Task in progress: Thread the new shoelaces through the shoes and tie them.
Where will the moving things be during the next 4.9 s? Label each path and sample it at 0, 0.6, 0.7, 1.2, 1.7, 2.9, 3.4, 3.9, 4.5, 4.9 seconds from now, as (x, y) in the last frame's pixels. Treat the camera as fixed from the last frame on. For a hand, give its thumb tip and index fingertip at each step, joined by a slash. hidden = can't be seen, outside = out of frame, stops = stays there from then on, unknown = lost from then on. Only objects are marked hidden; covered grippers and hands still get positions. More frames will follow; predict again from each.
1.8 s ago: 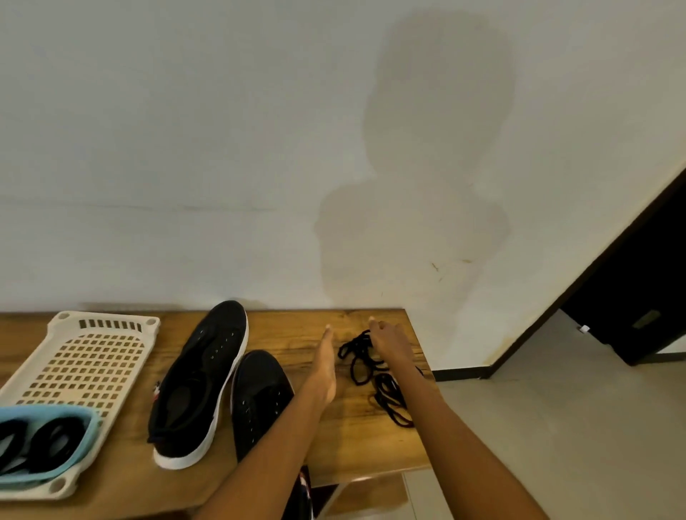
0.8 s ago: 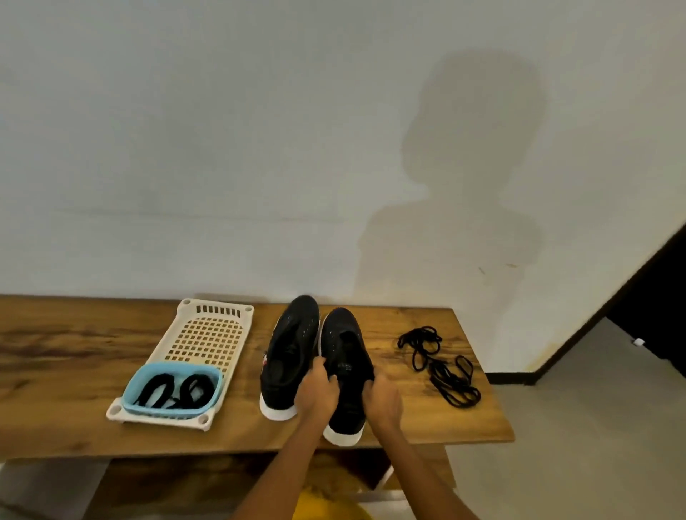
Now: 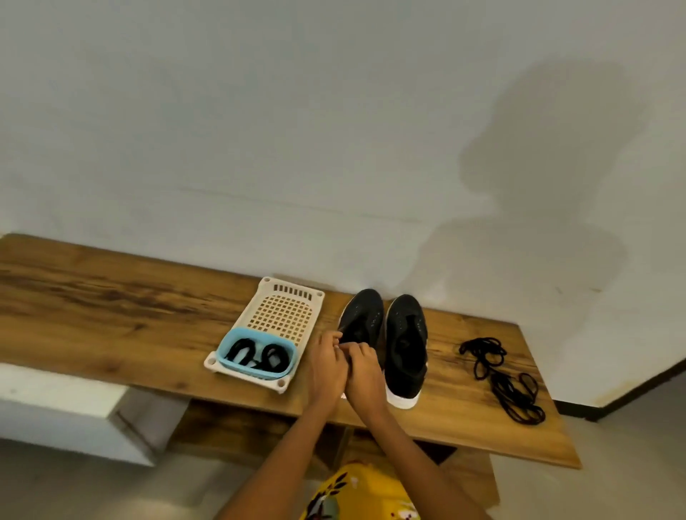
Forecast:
black sneaker with white sole (right-foot): (405, 350) (405, 350) (405, 350) (405, 350) (405, 350) (405, 350) (405, 350) (405, 350) (406, 343) (403, 382)
flat black shoelace: (274, 358) (275, 360) (275, 354) (389, 288) (632, 228) (539, 310) (469, 361) (474, 388) (455, 398) (468, 397)
left hand: (338, 347)/(344, 334) (264, 339)/(261, 344) (273, 330)/(272, 333) (445, 211)/(455, 202) (462, 304)/(465, 313) (469, 316)/(463, 331) (435, 331)/(443, 321) (458, 343)/(466, 345) (423, 362)/(416, 346) (418, 403)/(427, 409)
right hand: (339, 356)/(338, 344) (302, 352)/(294, 342) (312, 348)/(307, 336) (428, 224)/(404, 231) outside (585, 288)/(576, 291) (500, 350)/(489, 350) (484, 352)/(475, 351) (460, 338)/(450, 347) (435, 384)/(421, 384)

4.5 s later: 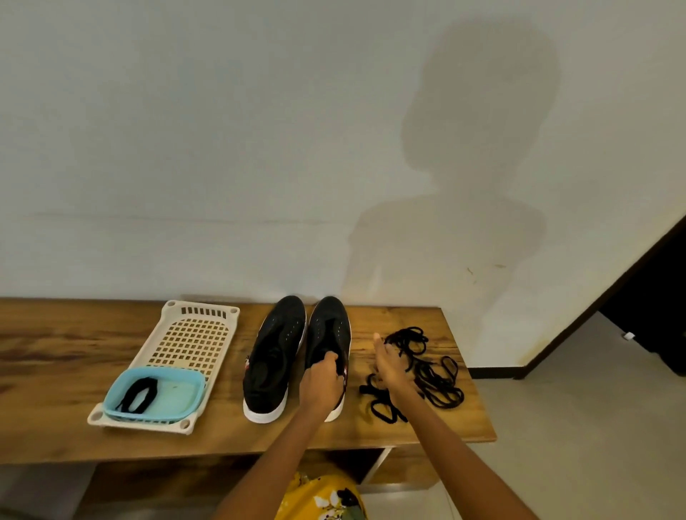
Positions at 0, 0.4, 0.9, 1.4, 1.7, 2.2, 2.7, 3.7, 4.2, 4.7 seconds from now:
black sneaker with white sole (right-foot): (328, 350) (323, 393) (322, 407) (323, 406) (324, 407) (326, 406) stops
flat black shoelace: (377, 399) (389, 397) (392, 395) (366, 399) (364, 394) (364, 395) (358, 371) (356, 350) (368, 387) (384, 384)
left hand: (339, 371)/(334, 354) (333, 417)/(344, 421) (322, 362)/(330, 365) (329, 360)/(335, 352) (328, 360)/(334, 352) (318, 351)/(324, 353) (343, 352)/(341, 346) (356, 320)/(358, 315) (329, 366)/(315, 351) (302, 364)/(308, 359)
right hand: (375, 338)/(369, 347) (353, 391)/(340, 393) (347, 363)/(340, 358) (347, 358)/(351, 355) (342, 356)/(342, 353) (324, 354)/(326, 352) (346, 237)/(343, 237) (353, 362)/(352, 370) (331, 334)/(328, 334) (325, 357)/(322, 360)

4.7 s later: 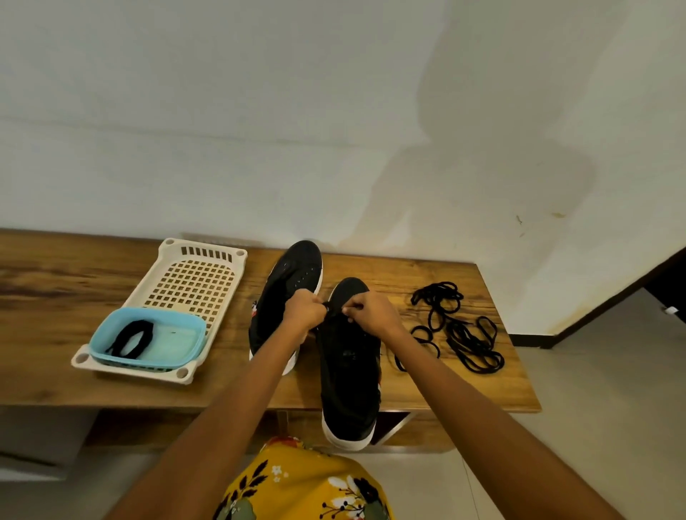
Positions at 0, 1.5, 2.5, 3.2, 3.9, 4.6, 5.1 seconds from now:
black sneaker with white sole (right-foot): (349, 362) (354, 368) (353, 364) (356, 369) (354, 367) (375, 428) (375, 428)
flat black shoelace: (413, 341) (401, 352) (399, 339) (351, 289) (318, 293) (409, 225) (490, 104)
left hand: (319, 313)/(325, 308) (325, 294)/(331, 289) (326, 296)/(328, 286) (325, 286)/(327, 298) (289, 234)/(297, 233) (375, 69)/(390, 88) outside
right hand: (344, 307)/(341, 311) (330, 275)/(328, 287) (330, 270)/(334, 282) (355, 333)/(374, 310) (365, 308)/(367, 330) (447, 48)/(439, 84) outside

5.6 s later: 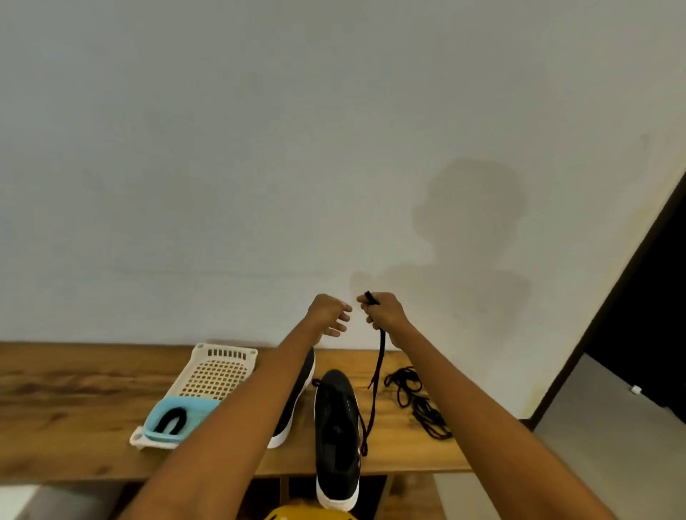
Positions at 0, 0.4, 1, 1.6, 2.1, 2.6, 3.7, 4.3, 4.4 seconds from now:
flat black shoelace: (377, 370) (368, 422) (333, 395) (332, 393) (342, 400) (356, 408) (361, 417) (347, 404) (351, 404)
left hand: (342, 305)/(348, 313) (333, 393)/(327, 394) (303, 386)/(312, 389) (297, 349)/(300, 359) (336, 391)/(338, 392) (344, 380)/(342, 392) (328, 371)/(332, 366) (339, 390)/(343, 390) (340, 392)/(339, 400)
right hand: (369, 308)/(360, 303) (355, 377)/(347, 376) (352, 409)/(349, 408) (372, 388)/(370, 401) (338, 414)/(344, 393) (357, 416)/(355, 398) (341, 377)/(336, 375) (347, 410)/(346, 399) (356, 405)/(353, 403)

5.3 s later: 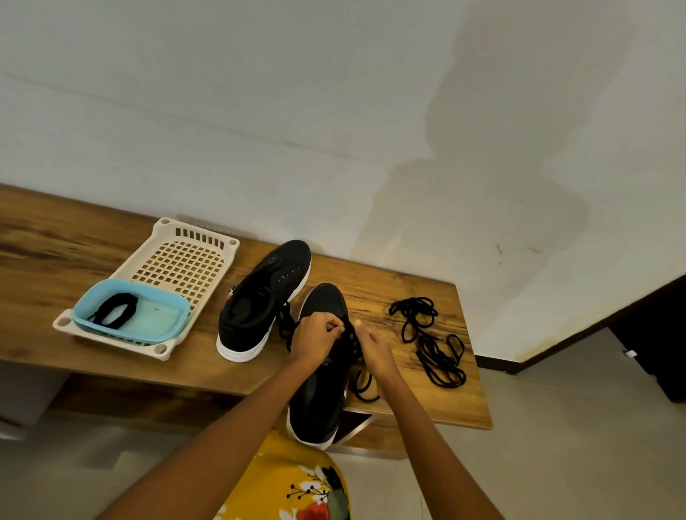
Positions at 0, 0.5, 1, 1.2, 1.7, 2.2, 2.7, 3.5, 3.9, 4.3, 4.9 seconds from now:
flat black shoelace: (356, 359) (361, 347) (368, 318) (364, 306) (367, 303) (364, 353) (365, 343) (361, 334) (320, 273) (299, 273) (356, 351)
left hand: (341, 325)/(342, 325) (341, 314)/(341, 321) (361, 312)/(359, 303) (365, 277)/(364, 276) (337, 254)/(344, 247) (325, 345)/(315, 336) (301, 340)/(298, 334) (304, 280)/(306, 282) (308, 312)/(312, 307) (295, 236)/(292, 240) (311, 287)/(312, 290)
right hand: (353, 325)/(344, 342) (384, 296)/(374, 296) (442, 217)/(441, 218) (431, 231)/(424, 231) (408, 224)/(395, 225) (374, 305)/(379, 313) (312, 330)/(309, 331) (299, 311)/(306, 324) (357, 121)/(350, 127) (355, 199)/(350, 206) (304, 304)/(302, 324)

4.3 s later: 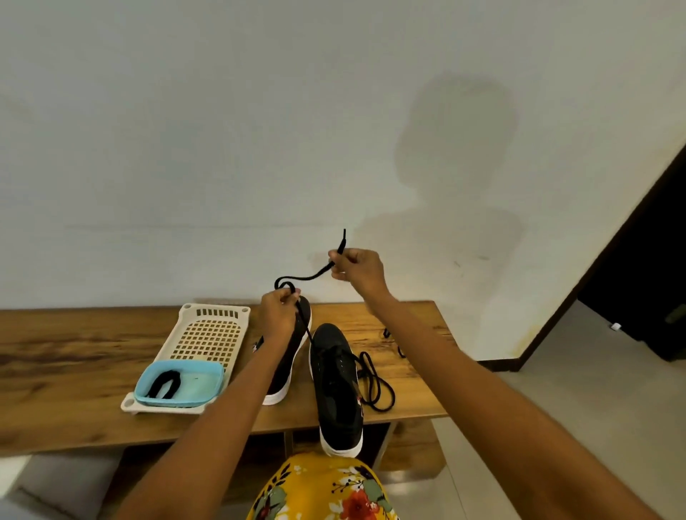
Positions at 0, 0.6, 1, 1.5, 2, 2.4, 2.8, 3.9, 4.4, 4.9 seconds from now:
flat black shoelace: (305, 316) (361, 365) (353, 361) (358, 361) (353, 363) (365, 355) (361, 338) (355, 357) (364, 368) (364, 366)
left hand: (297, 291)/(294, 294) (316, 325)/(317, 328) (328, 357)/(330, 352) (338, 363)/(336, 376) (339, 363)/(336, 350) (350, 355)/(348, 352) (356, 284)/(354, 286) (340, 377)/(327, 361) (317, 380)/(312, 376) (314, 373)/(319, 371)
right hand: (332, 255)/(330, 261) (314, 340)/(316, 354) (343, 379)/(347, 362) (355, 375)/(342, 368) (348, 360)/(345, 365) (376, 290)/(372, 294) (391, 280)/(386, 272) (356, 358)/(357, 360) (329, 372)/(320, 371) (328, 370)/(322, 374)

